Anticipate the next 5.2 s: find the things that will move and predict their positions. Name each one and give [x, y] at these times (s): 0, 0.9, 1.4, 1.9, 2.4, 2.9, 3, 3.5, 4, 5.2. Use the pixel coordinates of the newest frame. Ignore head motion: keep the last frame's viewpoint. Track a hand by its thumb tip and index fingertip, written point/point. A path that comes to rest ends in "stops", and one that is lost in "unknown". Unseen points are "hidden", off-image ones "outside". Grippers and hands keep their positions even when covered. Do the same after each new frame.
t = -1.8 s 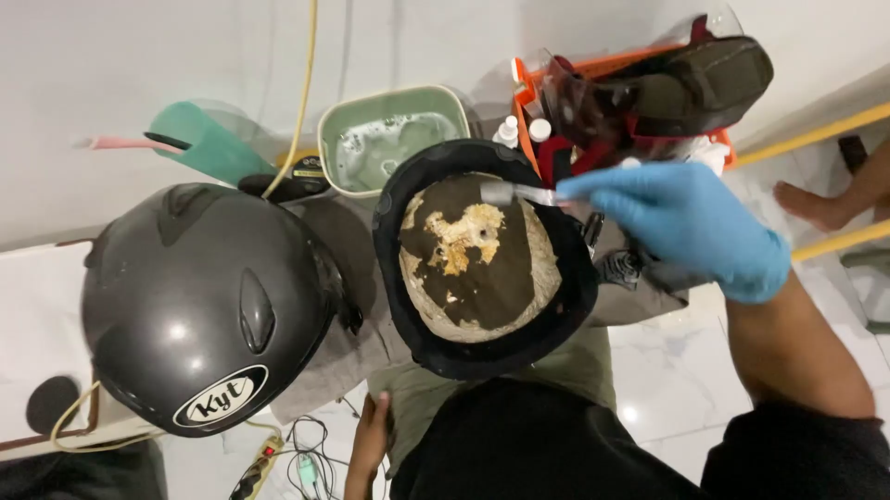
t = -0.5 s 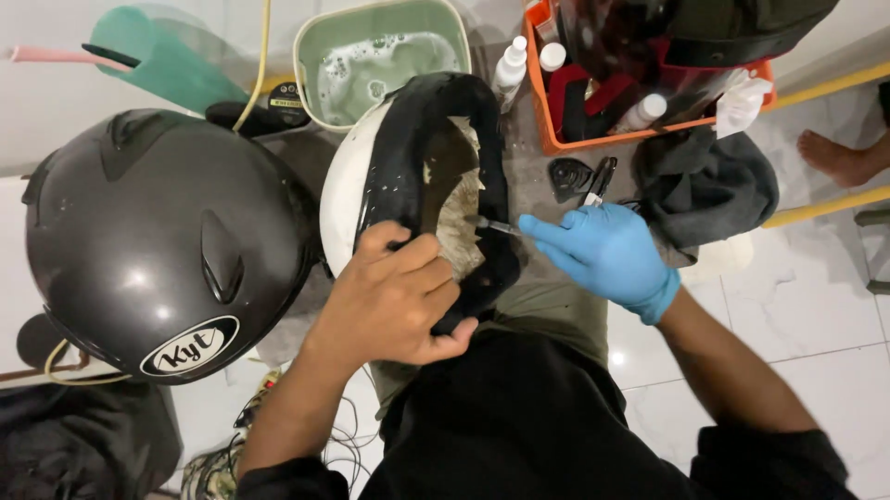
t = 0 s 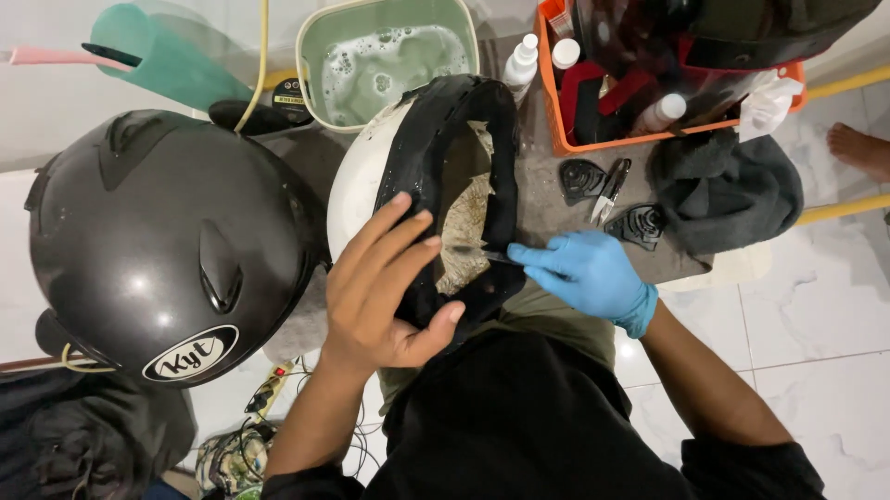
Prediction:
white helmet liner with black padding: [424, 208] [428, 210] [438, 220] [445, 221] [438, 220] [436, 208] stops
clear-handled toothbrush: [503, 257] [512, 260] [526, 243] [541, 238] stops
small white spray bottle: [520, 68] [520, 68] [520, 68] [520, 68] [517, 62] [770, 156] [590, 224] [598, 246] [535, 254] [568, 228]
left hand: [460, 301]/[436, 246] [465, 300]/[469, 264] [477, 308]/[477, 277] [489, 304]/[487, 275] [483, 300]/[483, 273] [482, 290]/[483, 264] stops
right hand: [529, 268]/[511, 252] [533, 266]/[519, 256] [538, 240]/[530, 232] [549, 221]/[543, 193] [506, 72]/[536, 64] [795, 153]/[774, 126] [597, 215]/[586, 184] [596, 239]/[590, 212] [542, 267]/[516, 225] [571, 236]/[551, 201]

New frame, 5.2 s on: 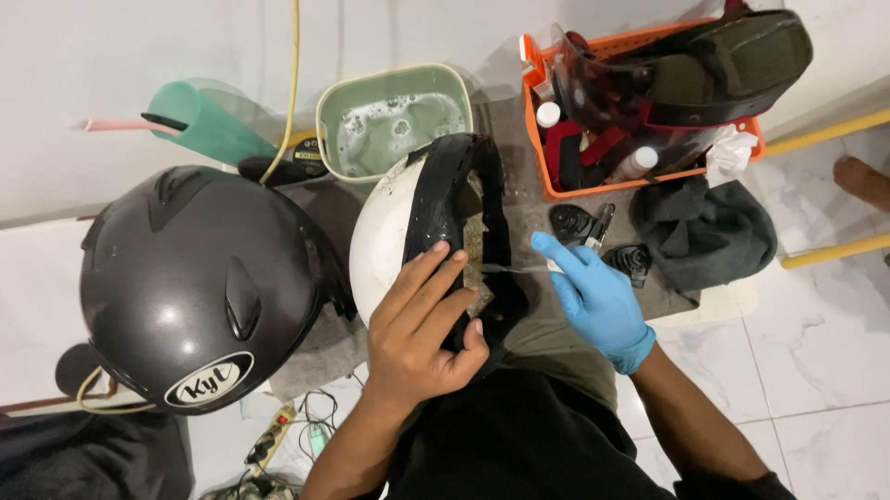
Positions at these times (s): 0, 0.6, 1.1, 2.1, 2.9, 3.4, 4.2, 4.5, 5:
white helmet liner with black padding: [435, 244] [438, 252] [439, 253] [438, 254] [435, 251] [423, 270] [415, 263] [416, 251] [435, 250]
clear-handled toothbrush: [526, 269] [526, 269] [526, 269] [526, 269] [528, 270] [481, 99] [425, 76] [536, 197] [510, 259]
small white spray bottle: [555, 265] [554, 279] [546, 286] [568, 192] [515, 147] stops
left hand: [478, 316]/[479, 295] [476, 316]/[479, 293] [476, 316]/[479, 293] [477, 317]/[478, 296] [471, 318]/[474, 295] [456, 347]/[464, 322] [444, 334]/[455, 312] [438, 317]/[445, 296] [471, 323]/[472, 303]
right hand: [560, 274]/[540, 241] [555, 284]/[538, 250] [548, 295]/[526, 261] [570, 172]/[563, 140] [534, 272]/[530, 258] [506, 104]/[497, 87] [448, 61]/[483, 76] [578, 195]/[557, 188] [538, 268]/[514, 258]

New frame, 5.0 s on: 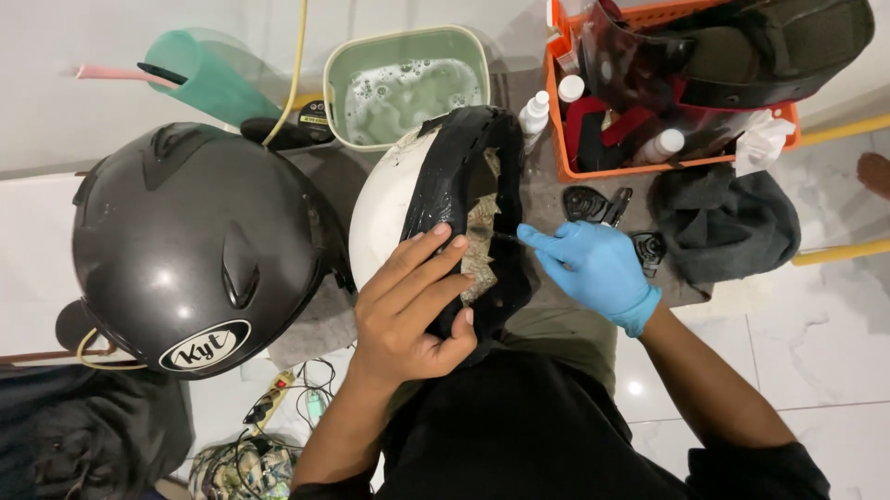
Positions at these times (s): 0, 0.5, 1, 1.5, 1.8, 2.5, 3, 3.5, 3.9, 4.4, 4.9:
white helmet liner with black padding: [439, 225] [444, 226] [444, 227] [445, 230] [444, 230] [446, 231] [451, 232] [445, 235] [442, 238] [432, 248] [427, 259]
clear-handled toothbrush: [517, 239] [516, 242] [504, 258] [510, 238] [504, 248] [519, 261] [523, 239] [526, 234] [508, 286] [503, 278] [506, 308]
left hand: [474, 304]/[476, 283] [479, 313]/[483, 293] [477, 313]/[483, 291] [477, 312]/[481, 293] [475, 312]/[479, 293] [481, 314]/[485, 294] [489, 316]/[493, 296] [478, 326]/[484, 305] [469, 334]/[476, 315] [452, 354]/[457, 333] [451, 381]/[457, 360]
right hand: [545, 250]/[520, 238] [534, 257]/[523, 248] [522, 268]/[513, 258] [527, 252]/[518, 243] [518, 261]/[514, 253] [540, 267]/[526, 259] [546, 250]/[533, 240] [547, 249]/[532, 238] [530, 292]/[517, 286] [524, 293]/[510, 285] [520, 319]/[506, 302]

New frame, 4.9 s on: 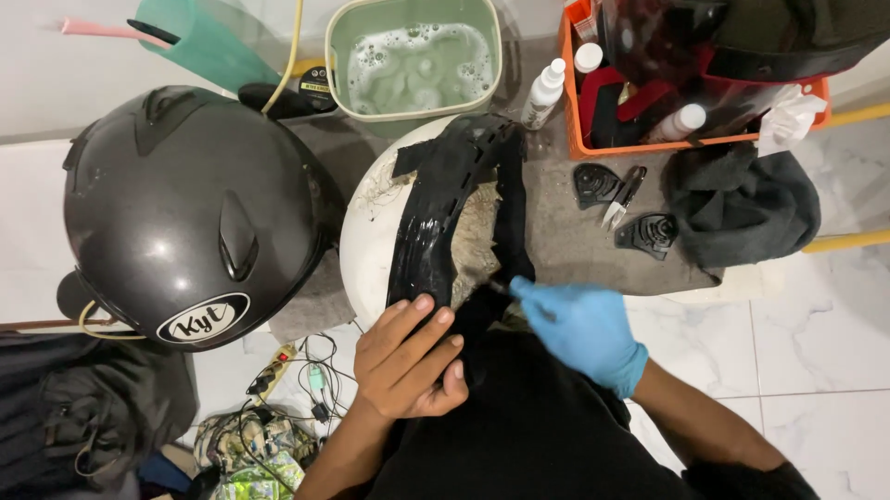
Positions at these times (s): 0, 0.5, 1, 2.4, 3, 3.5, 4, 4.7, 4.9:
clear-handled toothbrush: [513, 289] [524, 275] [531, 271] [517, 228] [517, 218] [509, 238] [526, 218] [524, 207] [518, 215]
left hand: [457, 362]/[463, 341] [462, 360]/[468, 338] [474, 349]/[480, 324] [470, 336]/[477, 309] stops
right hand: [527, 300]/[514, 283] [537, 287]/[527, 268] [548, 285]/[536, 265] [537, 237]/[519, 225] [536, 231]/[522, 214] [524, 249]/[509, 234] [549, 233]/[535, 214] [548, 221]/[533, 198] [534, 229]/[523, 209]

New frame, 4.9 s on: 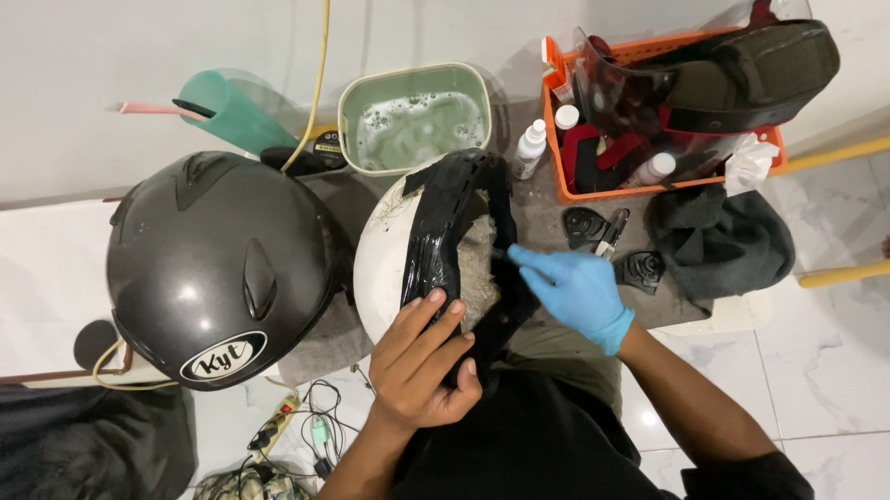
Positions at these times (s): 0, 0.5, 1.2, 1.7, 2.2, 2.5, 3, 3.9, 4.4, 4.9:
clear-handled toothbrush: [510, 254] [501, 273] [524, 253] [517, 273] [505, 284] [505, 266] [515, 257] [519, 287] [523, 308] [512, 318]
right hand: [526, 266]/[514, 248] [513, 281]/[501, 269] [544, 259]/[529, 244] [533, 282]/[517, 271] [524, 291]/[511, 280] [517, 277]/[507, 262] [537, 265]/[521, 248] [536, 296]/[522, 280] [540, 323]/[529, 302] [526, 338]/[515, 315]

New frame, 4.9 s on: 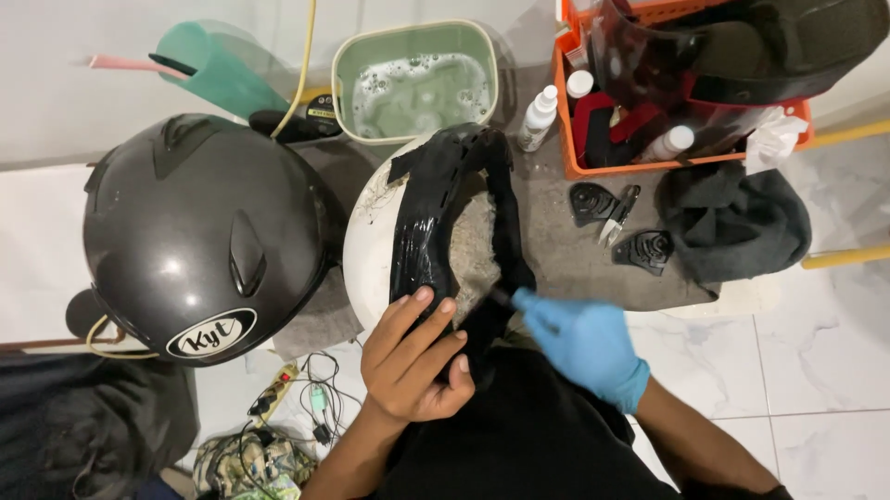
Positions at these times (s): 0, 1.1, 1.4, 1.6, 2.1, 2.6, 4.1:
clear-handled toothbrush: [513, 299] [514, 291] [510, 265] [505, 257] [511, 246] [501, 248] [510, 230]
right hand: [527, 319]/[516, 296] [530, 309]/[519, 290] [532, 280]/[518, 259] [526, 266]/[512, 250] [534, 252]/[510, 241] [515, 258]/[503, 243] [532, 240]/[518, 219]

